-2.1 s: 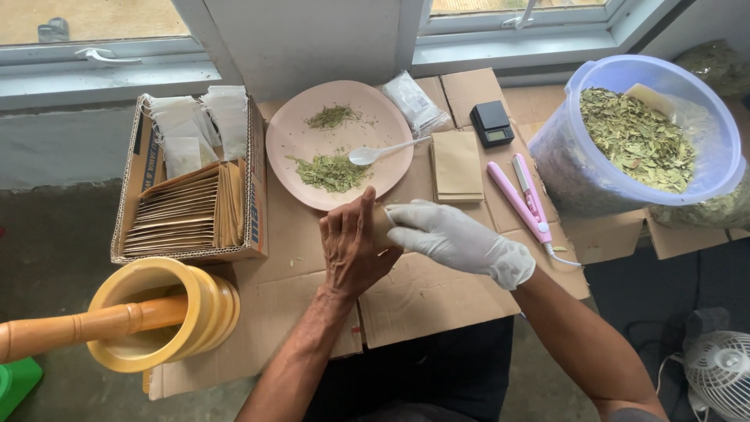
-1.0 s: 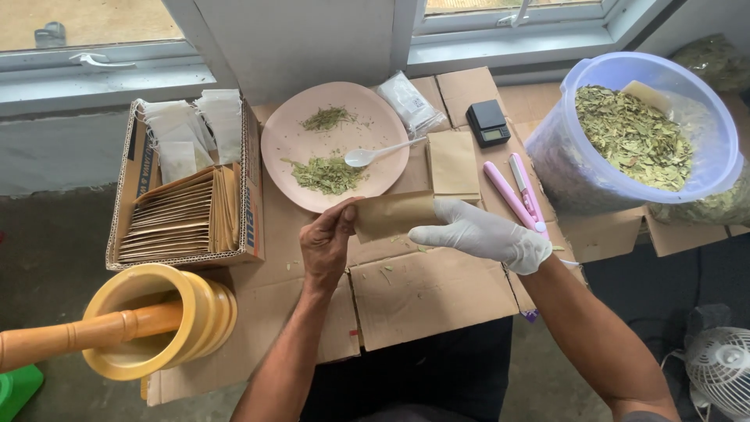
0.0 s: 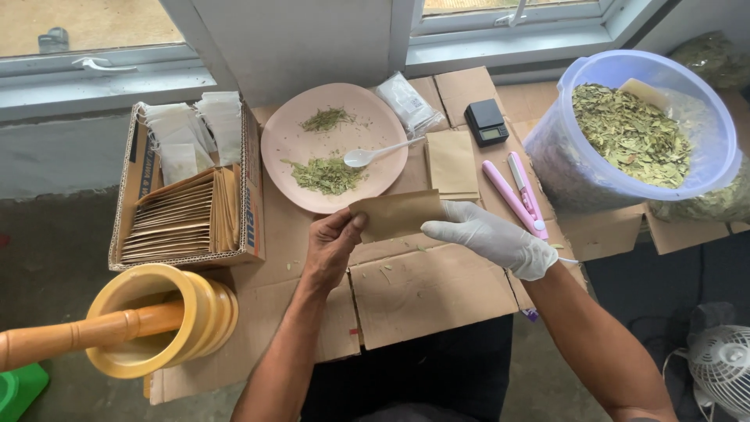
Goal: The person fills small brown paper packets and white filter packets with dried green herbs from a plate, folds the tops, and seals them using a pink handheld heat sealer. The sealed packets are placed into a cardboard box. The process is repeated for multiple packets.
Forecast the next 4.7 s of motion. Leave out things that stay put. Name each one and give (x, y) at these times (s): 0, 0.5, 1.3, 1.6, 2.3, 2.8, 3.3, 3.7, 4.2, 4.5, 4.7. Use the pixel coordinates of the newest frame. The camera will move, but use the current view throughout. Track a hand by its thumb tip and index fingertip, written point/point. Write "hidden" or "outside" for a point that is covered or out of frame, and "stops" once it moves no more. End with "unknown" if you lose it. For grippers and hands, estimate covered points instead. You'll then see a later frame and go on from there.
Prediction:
brown paper packet: (396, 216) (400, 219) (387, 208) (377, 199) (394, 257) (384, 250) (378, 253) (387, 248) (388, 226) stops
left hand: (366, 214)/(370, 200) (363, 218)/(370, 200) (372, 224)/(375, 207) (362, 216)/(364, 195) (402, 243)/(385, 255) (382, 221)/(382, 218) (374, 217)/(377, 219) (375, 218)/(378, 217) (386, 217)/(391, 215) (378, 215)/(387, 217) (376, 214)/(386, 216)
right hand: (412, 231)/(393, 210) (406, 231)/(389, 211) (410, 217)/(403, 193) (413, 201)/(433, 161) (399, 240)/(406, 229) (394, 228)/(404, 227) (394, 227)/(400, 230) (404, 223)/(410, 228) (454, 187)/(473, 158) (493, 205)/(533, 175) (502, 200)/(530, 176)

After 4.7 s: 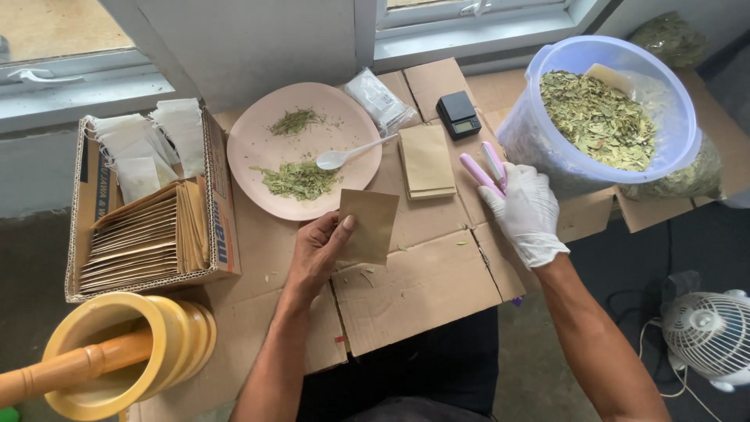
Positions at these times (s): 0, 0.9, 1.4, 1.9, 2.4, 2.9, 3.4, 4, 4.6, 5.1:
brown paper packet: (366, 227) (380, 236) (377, 237) (368, 226) (364, 226) (365, 225) (364, 224) stops
pink handheld heat sealer: (495, 184) (415, 220) (412, 218) (399, 210) (396, 209) stops
left hand: (352, 218)/(363, 219) (377, 224)/(378, 238) (369, 228)/(370, 246) (347, 208)/(359, 208) (345, 208)/(357, 212) (352, 212)/(358, 213) (351, 210)/(357, 211) (345, 208)/(354, 210) stops
right hand: (479, 193)/(505, 167) (401, 238)/(405, 205) (400, 229)/(402, 206) (385, 218)/(387, 194) (384, 219)/(386, 198) (385, 218)/(387, 199) (385, 217)/(386, 198) (387, 218)/(387, 200) (378, 216)/(378, 205) (383, 212)/(379, 205)

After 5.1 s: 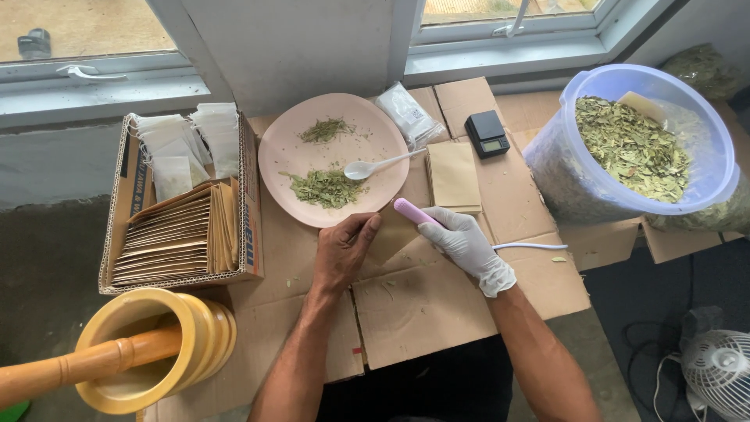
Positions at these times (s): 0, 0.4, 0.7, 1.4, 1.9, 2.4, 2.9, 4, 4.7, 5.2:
right hand: (411, 226)/(407, 218) (417, 217)/(414, 219) (423, 216)/(420, 230) (419, 226)/(423, 203) stops

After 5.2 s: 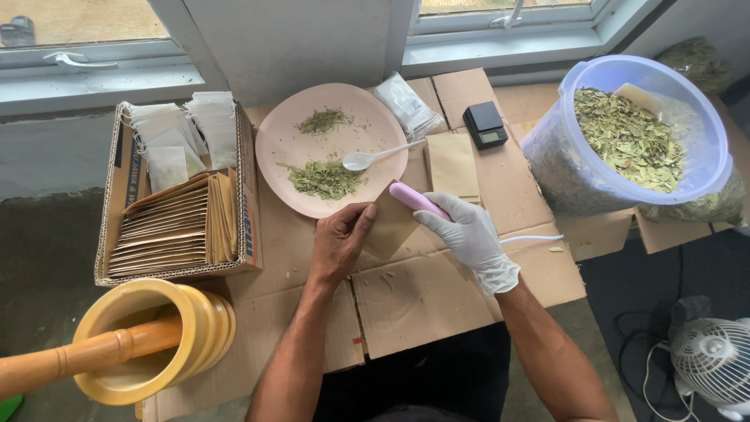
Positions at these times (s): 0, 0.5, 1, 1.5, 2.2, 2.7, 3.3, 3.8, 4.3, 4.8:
brown paper packet: (389, 222) (391, 221) (390, 218) (388, 213) (375, 203) (377, 207) (366, 207) (392, 224) (386, 220) (153, 125)
pink handheld heat sealer: (427, 206) (430, 205) (511, 178) (516, 192) (520, 205) stops
left hand: (372, 207)/(378, 204) (373, 207)/(379, 204) (371, 205)/(376, 203) (365, 203)/(374, 202) (342, 199)/(358, 197) (348, 202)/(361, 200) (341, 213)/(354, 210) (380, 236)/(402, 210) (341, 229)/(362, 222) (140, 115)/(143, 106)
right hand: (417, 216)/(419, 196) (417, 217)/(421, 193) (493, 193)/(518, 158) (496, 202)/(526, 177) (418, 221)/(417, 199) (395, 223)/(400, 224) (386, 229)/(387, 210) (401, 231)/(397, 223) (393, 228)/(385, 213) (445, 215)/(439, 203)

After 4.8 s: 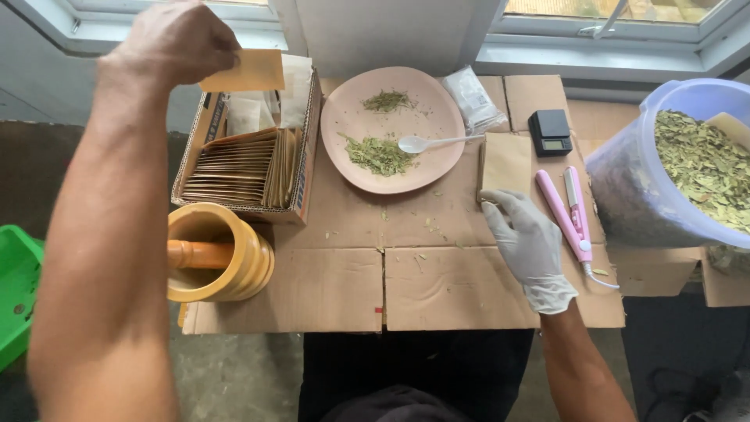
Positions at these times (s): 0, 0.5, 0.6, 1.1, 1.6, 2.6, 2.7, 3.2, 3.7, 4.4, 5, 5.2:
brown paper packet: (241, 71) (239, 123) (241, 126) (247, 134) (248, 134) (248, 137) (249, 136) (251, 138) (255, 134) stops
left hand: (233, 61)/(237, 53) (232, 114)/(242, 110) (234, 123)/(242, 125) (252, 143)/(257, 136) (243, 135)/(257, 128) (271, 115)/(255, 117) (278, 117)/(239, 120) (286, 123)/(236, 138) (292, 116)/(240, 129) (281, 99)/(244, 117) (271, 103)/(244, 125) (253, 95)/(240, 112)
right hand: (488, 207)/(484, 195) (502, 213)/(496, 202) (501, 213)/(495, 202) (496, 216)/(493, 205) (496, 216)/(493, 206) (502, 221)/(497, 211) (503, 222)/(497, 212) (498, 221)/(494, 212) (498, 222)/(494, 213) (498, 221)/(494, 212) (486, 217)/(481, 208) (462, 222)/(453, 216)

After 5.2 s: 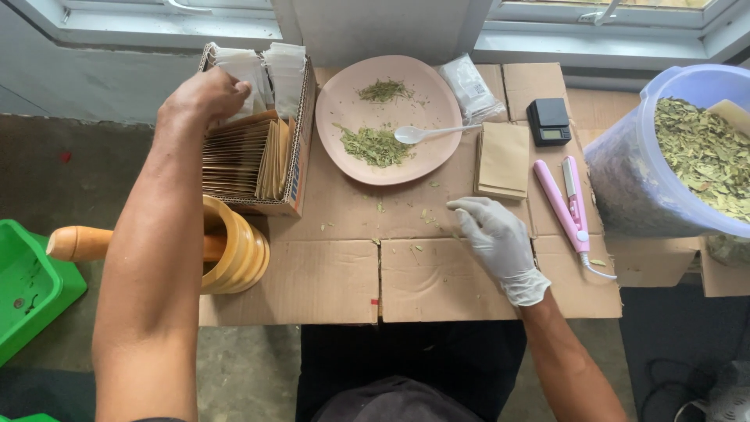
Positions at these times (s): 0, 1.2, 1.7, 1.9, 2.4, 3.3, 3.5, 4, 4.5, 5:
white filter packet with herbs: (238, 107) (240, 102) (271, 81) (327, 101) (440, 194) (460, 203) (465, 200) (485, 177) (458, 187) (452, 189)
left hand: (249, 84)/(235, 101) (223, 90)/(234, 87) (257, 54)/(267, 62) (328, 84)/(333, 82) (452, 174)/(460, 173) (427, 189)/(427, 190) (419, 184)/(418, 184) (446, 230)/(452, 189) (449, 214)/(433, 138) (441, 201)/(425, 138)
right hand: (460, 212)/(451, 206) (447, 219)/(439, 217) (447, 218)/(439, 214) (453, 212)/(447, 195) (459, 185)/(457, 178) (473, 187)/(469, 192) (481, 185)/(478, 190) (501, 159)/(502, 162) (478, 164)/(476, 165) (473, 168)/(471, 166)

